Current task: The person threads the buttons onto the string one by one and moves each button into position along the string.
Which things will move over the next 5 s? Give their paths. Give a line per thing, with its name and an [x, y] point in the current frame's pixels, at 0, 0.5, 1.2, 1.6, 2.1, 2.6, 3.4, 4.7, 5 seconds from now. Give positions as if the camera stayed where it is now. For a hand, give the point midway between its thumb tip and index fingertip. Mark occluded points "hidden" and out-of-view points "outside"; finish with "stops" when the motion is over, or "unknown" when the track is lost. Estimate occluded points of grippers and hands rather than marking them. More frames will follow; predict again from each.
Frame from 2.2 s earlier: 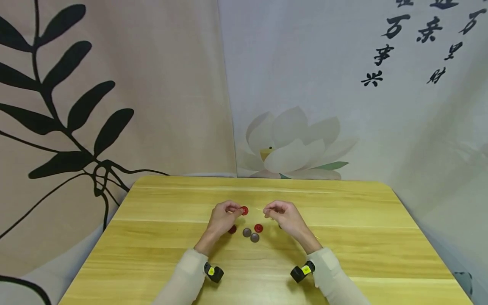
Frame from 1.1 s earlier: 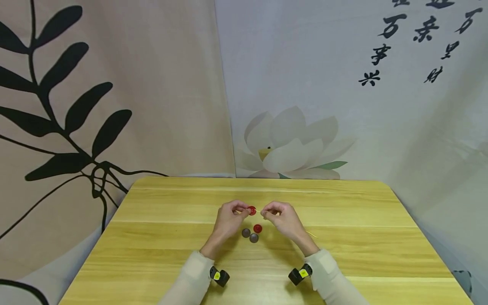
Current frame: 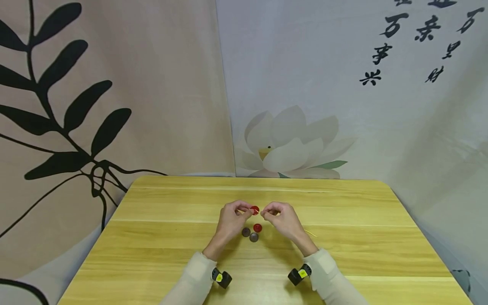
thin yellow string: [274, 213] [273, 213] [273, 213] [273, 213] [273, 213] [272, 215] [263, 218] stops

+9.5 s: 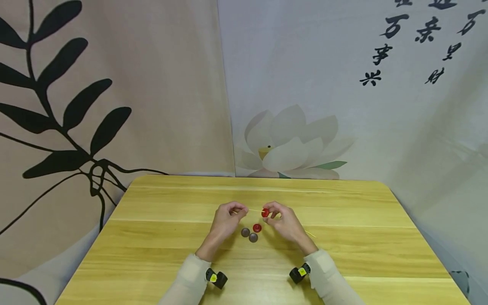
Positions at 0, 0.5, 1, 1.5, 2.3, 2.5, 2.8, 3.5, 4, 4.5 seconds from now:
bright red button: [265, 213] [267, 213] [269, 214] [270, 217] [274, 224] stops
right hand: [259, 214] [262, 213] [263, 215] [265, 218] [268, 224] stops

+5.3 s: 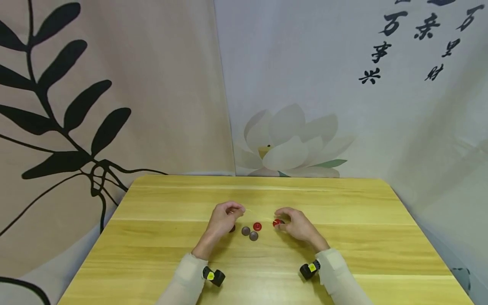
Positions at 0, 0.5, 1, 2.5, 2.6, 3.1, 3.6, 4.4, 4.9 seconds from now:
thin yellow string: [272, 221] [269, 219] [266, 214] [269, 214] [269, 214] [270, 212] [272, 212] [275, 220] [280, 222]
left hand: [240, 209] [242, 209] [244, 209] [246, 210] [246, 210] [247, 210] [244, 209] [234, 219] [227, 221]
right hand: [270, 220] [260, 212] [252, 211] [253, 213] [253, 212] [253, 211] [256, 209] [265, 208] [268, 209]

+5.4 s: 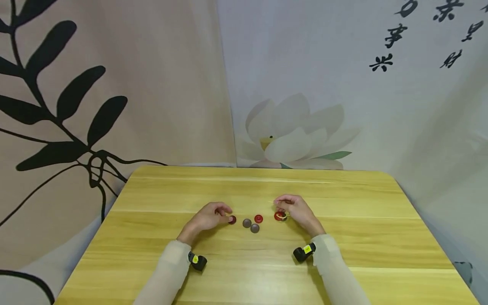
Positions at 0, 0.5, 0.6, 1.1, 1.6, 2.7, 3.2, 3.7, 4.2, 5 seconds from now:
dark maroon button: [232, 219] [232, 219] [232, 220] [232, 220] [232, 220] [232, 216] [232, 214] [231, 212] [232, 209] [237, 204]
thin yellow string: [284, 217] [284, 217] [284, 217] [284, 216] [283, 217] [284, 215] [283, 214] [280, 213] [278, 211] [276, 210]
left hand: [228, 215] [227, 217] [227, 218] [228, 218] [227, 218] [226, 215] [226, 212] [226, 210] [226, 208] [231, 204]

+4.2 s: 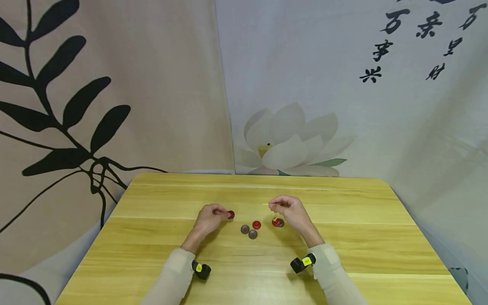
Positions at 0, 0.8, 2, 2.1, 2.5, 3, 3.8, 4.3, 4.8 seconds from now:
dark maroon button: [230, 215] [235, 210] [248, 209] [249, 209] [251, 208] [253, 208] stops
left hand: [224, 214] [229, 210] [241, 208] [242, 208] [244, 208] [245, 208] stops
right hand: [266, 205] [262, 208] [259, 209] stops

